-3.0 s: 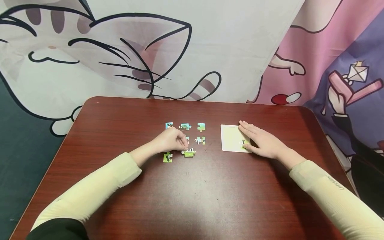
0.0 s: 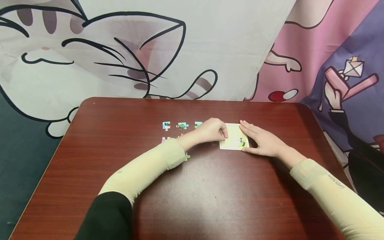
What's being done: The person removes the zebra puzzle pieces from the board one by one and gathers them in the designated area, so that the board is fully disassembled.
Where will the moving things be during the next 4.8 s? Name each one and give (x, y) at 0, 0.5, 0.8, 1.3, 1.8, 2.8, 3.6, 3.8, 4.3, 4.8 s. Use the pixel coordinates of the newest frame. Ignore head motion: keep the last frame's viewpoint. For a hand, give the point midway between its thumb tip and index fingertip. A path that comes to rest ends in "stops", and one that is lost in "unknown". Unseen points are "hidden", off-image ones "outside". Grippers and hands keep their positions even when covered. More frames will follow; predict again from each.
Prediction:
green corner puzzle piece with black markings: (242, 142) (242, 142) (242, 142) (242, 142) (242, 142) (240, 142) (221, 148) (216, 149) (204, 153) (201, 154)
left hand: (224, 138) (234, 137) (238, 139) (240, 139) (240, 140) (239, 138) (220, 143) (215, 144) (204, 149) (198, 149)

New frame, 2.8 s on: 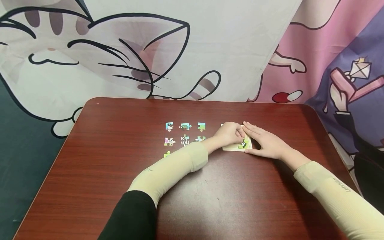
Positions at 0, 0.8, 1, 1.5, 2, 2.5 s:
green corner puzzle piece with black markings: (244, 143) (224, 149) (218, 150) (207, 154) (204, 155) (203, 157)
left hand: (242, 139) (223, 144) (218, 145) (207, 150) (201, 150) (199, 151)

